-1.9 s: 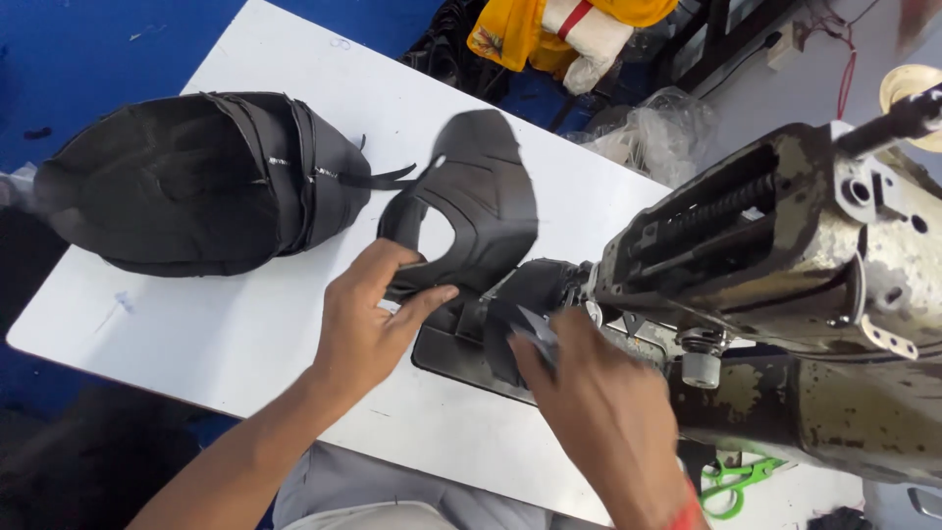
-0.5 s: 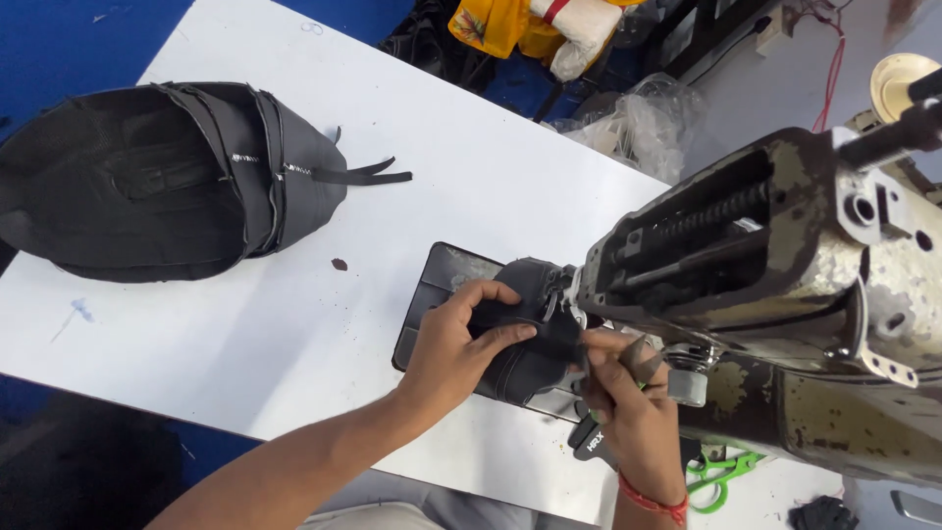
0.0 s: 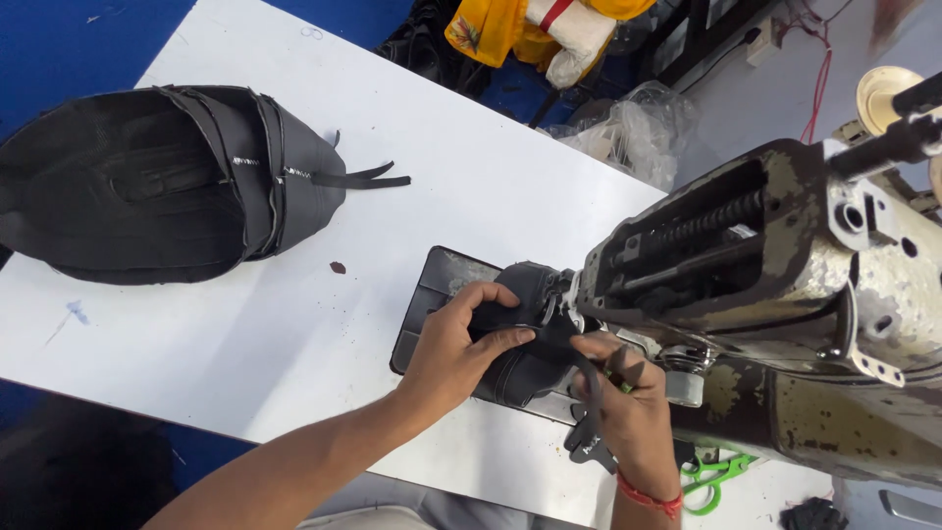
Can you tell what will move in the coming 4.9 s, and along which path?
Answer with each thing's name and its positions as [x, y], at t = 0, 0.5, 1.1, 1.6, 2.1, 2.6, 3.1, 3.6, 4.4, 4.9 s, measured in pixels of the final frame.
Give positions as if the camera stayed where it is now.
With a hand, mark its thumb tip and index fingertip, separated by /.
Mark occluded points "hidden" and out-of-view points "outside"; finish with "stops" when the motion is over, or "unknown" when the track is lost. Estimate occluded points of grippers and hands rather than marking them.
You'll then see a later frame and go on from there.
black shoe upper: [527, 333] [519, 336] [521, 332] [522, 334] [524, 333] [528, 334] [523, 330] [521, 324] [532, 305] [532, 302]
green-handled thread snips: [624, 374] [596, 365] [605, 352] [601, 353] [621, 355] [632, 367] [608, 361] [599, 364] [612, 348] [613, 345]
left hand: [532, 335]/[513, 307] [526, 332]/[515, 309] [524, 336]/[519, 309] [522, 340]/[518, 310] [534, 338]/[517, 310] [534, 339]/[518, 310] [531, 336]/[514, 304] [521, 330]/[528, 309] [534, 311]/[533, 278] [536, 310]/[530, 273]
right hand: [584, 372]/[578, 343] [540, 356]/[567, 362] [582, 353]/[566, 339] [577, 360]/[562, 340] [578, 357]/[571, 337] [579, 350]/[587, 340] [558, 346]/[577, 319] [547, 341]/[569, 316] [565, 325]/[567, 335] [567, 312]/[565, 321]

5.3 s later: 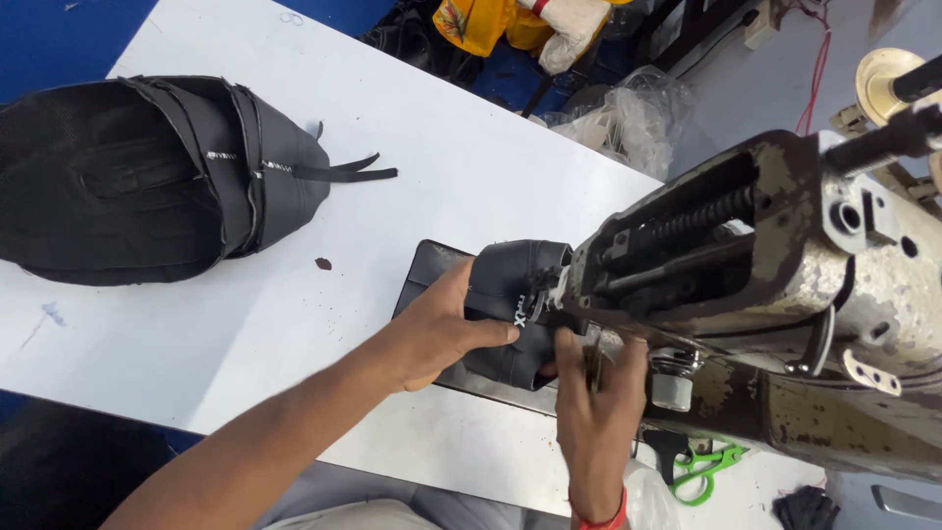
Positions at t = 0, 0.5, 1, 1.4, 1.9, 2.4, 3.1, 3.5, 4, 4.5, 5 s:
black shoe upper: [515, 309] [516, 307] [522, 310] [523, 295] [520, 293] [511, 293] [483, 317] [484, 322] [497, 329] [507, 322] [507, 303]
green-handled thread snips: [593, 365] [558, 376] [560, 387] [564, 373] [558, 397] [580, 374] [539, 407] [552, 401] [555, 397] [571, 377] [561, 387]
left hand: [515, 333]/[518, 268] [516, 338]/[510, 264] [515, 335]/[520, 263] [520, 317]/[521, 253] [526, 304]/[513, 248] [519, 301]/[498, 258] [485, 354]/[503, 410] [530, 462]/[542, 427] [506, 352]/[510, 284] [505, 337]/[518, 284] [528, 290]/[560, 273]
right hand: [562, 337]/[580, 327] [538, 365]/[546, 325] [536, 364]/[567, 320] [546, 345]/[570, 315] [535, 371]/[552, 327] [561, 351]/[566, 312] [551, 392]/[556, 343] [566, 388]/[551, 336] [572, 378]/[554, 335] [575, 356]/[560, 316] [582, 362]/[570, 327]

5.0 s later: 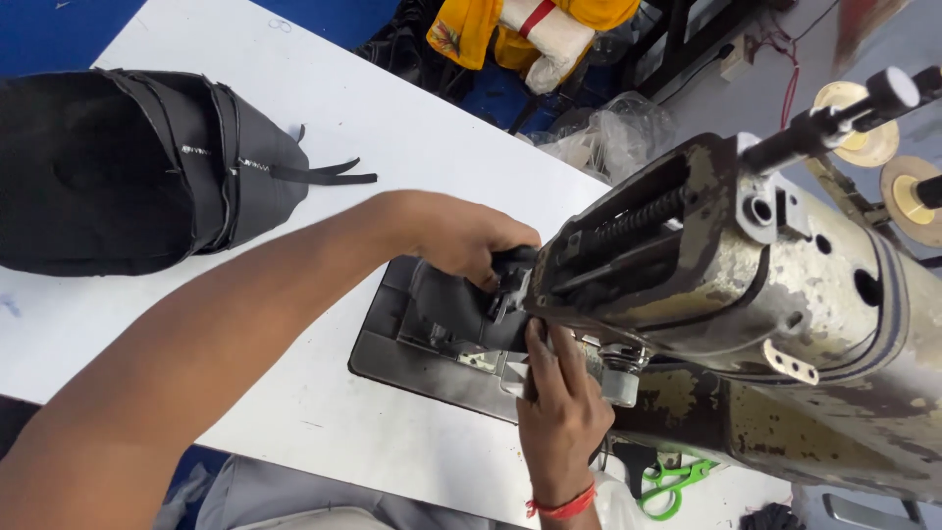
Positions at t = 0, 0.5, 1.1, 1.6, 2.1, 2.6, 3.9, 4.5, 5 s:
black shoe upper: [474, 300] [469, 266] [489, 247] stops
black shoe upper: [96, 174] [96, 174] [96, 174] [102, 190] [124, 331] [300, 353] [485, 467] [492, 465] [491, 463]
green-handled thread snips: [524, 383] [534, 386] [588, 419] [610, 420] [636, 420] [574, 476] [639, 517] outside [572, 527]
black HRX logo patch: hidden hidden hidden hidden [581, 390] [559, 433] [570, 471] [498, 488] [499, 488]
left hand: [495, 289]/[527, 274] [510, 271]/[551, 257] [340, 127]/[350, 99] [29, 208]/outside [133, 253]/[96, 193] [352, 445]/[351, 362] [483, 489]/[481, 444] [480, 468]/[495, 436] [495, 477]/[489, 444]
right hand: [546, 360]/[533, 324] [533, 374]/[532, 341] [579, 418]/[598, 404] [632, 405]/[633, 388] [604, 398]/[606, 383] [556, 453]/[576, 424] [585, 494]/[586, 484] [509, 498]/[519, 489] [513, 492]/[524, 484]

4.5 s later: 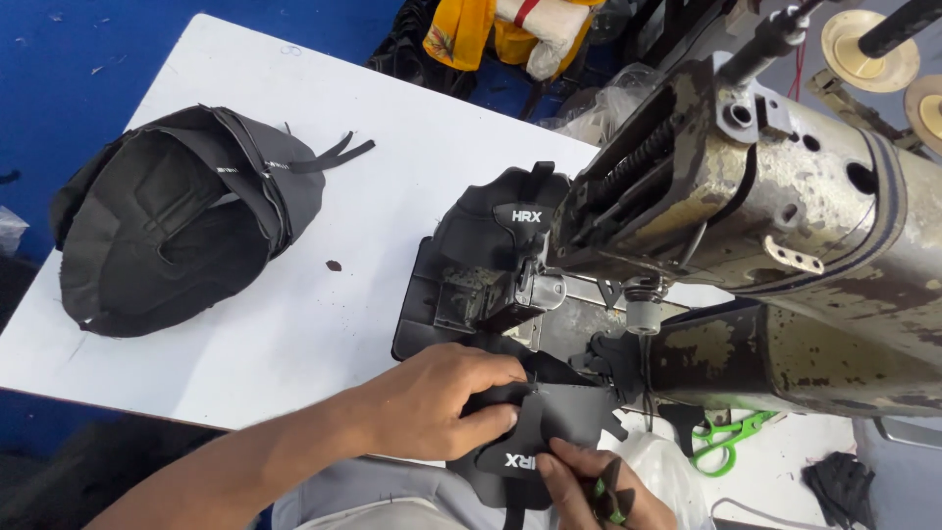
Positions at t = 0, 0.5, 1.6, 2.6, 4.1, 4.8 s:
black shoe upper: [527, 434] [526, 432] [513, 438] [511, 434] [504, 321] [505, 312]
green-handled thread snips: [609, 495] [611, 482] [606, 425] [599, 423] [588, 300] [583, 299]
black HRX logo patch: [533, 449] [534, 448] [521, 438] [517, 436] [515, 318] [512, 298]
left hand: [510, 423]/[522, 395] [524, 428]/[517, 404] [518, 417]/[513, 399] [513, 417]/[512, 398] [508, 289]/[503, 300] [498, 284]/[501, 278]
right hand: [547, 463]/[556, 454] [550, 456]/[560, 448] [532, 440]/[558, 393] [531, 441]/[565, 400] [541, 312]/[550, 289] [536, 300]/[550, 275]

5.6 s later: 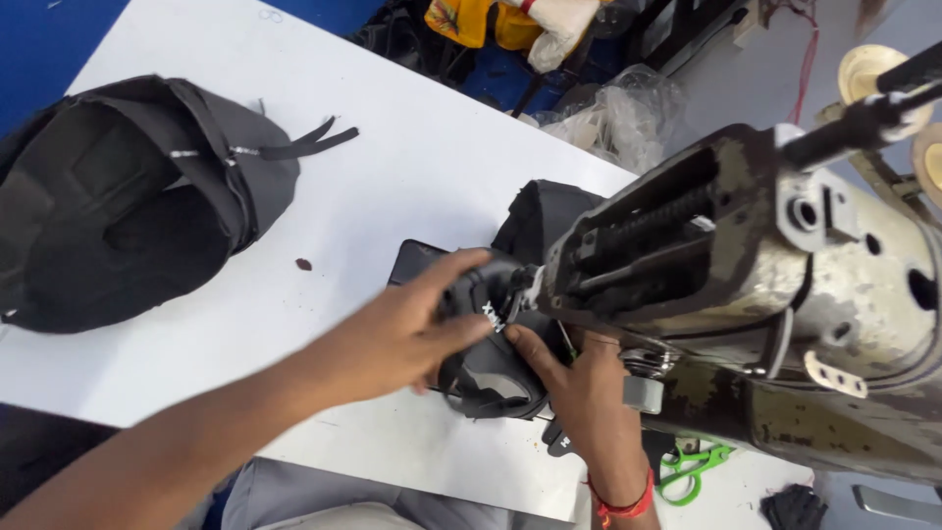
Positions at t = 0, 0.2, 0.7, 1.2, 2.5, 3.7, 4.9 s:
black shoe upper: [545, 218] [545, 218] [545, 218] [545, 218] [545, 218] [403, 192] [435, 37]
black shoe upper: [493, 336] [489, 338] [489, 341] [486, 317] [471, 319] [457, 366] [482, 350]
green-handled thread snips: [571, 344] [564, 343] [563, 356] hidden [577, 355] [472, 325] [595, 364]
black HRX logo patch: [495, 314] [486, 310] [493, 298] [489, 280] [478, 287] hidden [494, 325]
left hand: [487, 318]/[484, 252] [493, 329]/[485, 259] [490, 312]/[500, 247] [494, 301]/[485, 246] [471, 240]/[450, 244] [367, 277]/[353, 254] [468, 359]/[485, 292]
right hand: [510, 331]/[534, 308] [513, 338]/[535, 342] [535, 336]/[551, 333] [557, 319]/[551, 298] [549, 333]/[554, 317] [450, 336]/[499, 324] [571, 352]/[571, 332]

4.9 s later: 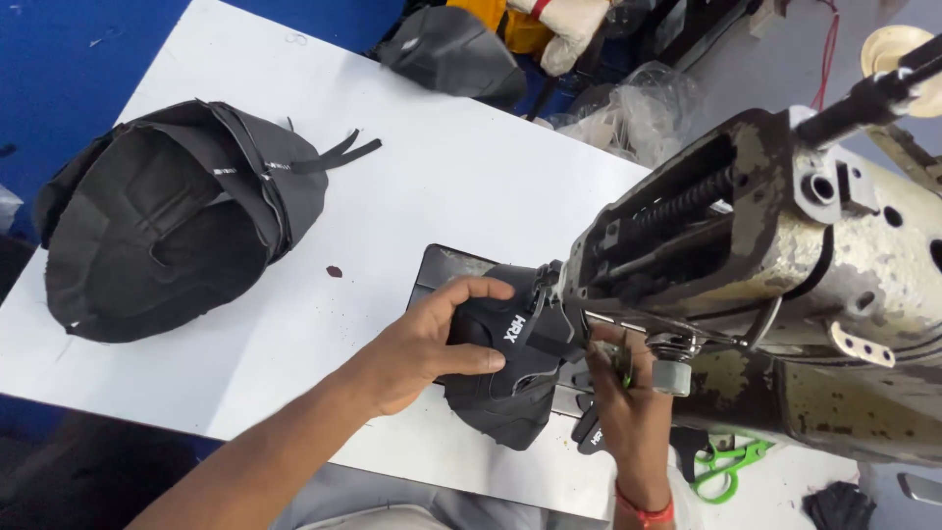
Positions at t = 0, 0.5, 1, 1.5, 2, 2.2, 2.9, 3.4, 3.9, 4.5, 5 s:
green-handled thread snips: [621, 364] [633, 412] [608, 364] [595, 358] [599, 359] [601, 360] [610, 366] [609, 361] [602, 407] [616, 360] [606, 354]
left hand: [495, 360]/[507, 296] [492, 374]/[505, 305] [496, 331]/[498, 313] [496, 323]/[498, 319] [507, 339]/[498, 319] [508, 340]/[499, 319] [513, 341]/[502, 316] [509, 340]/[500, 317] [514, 336]/[501, 317] [511, 338]/[504, 316] [506, 343]/[486, 292]
right hand: [596, 353]/[595, 333] [636, 400]/[610, 396] [555, 360]/[551, 360] [545, 347]/[567, 359] [557, 348]/[557, 340] [558, 351]/[555, 339] [566, 355]/[561, 340] [558, 354]/[551, 340] [619, 345]/[597, 332] [561, 351]/[566, 337] [550, 348]/[562, 319]

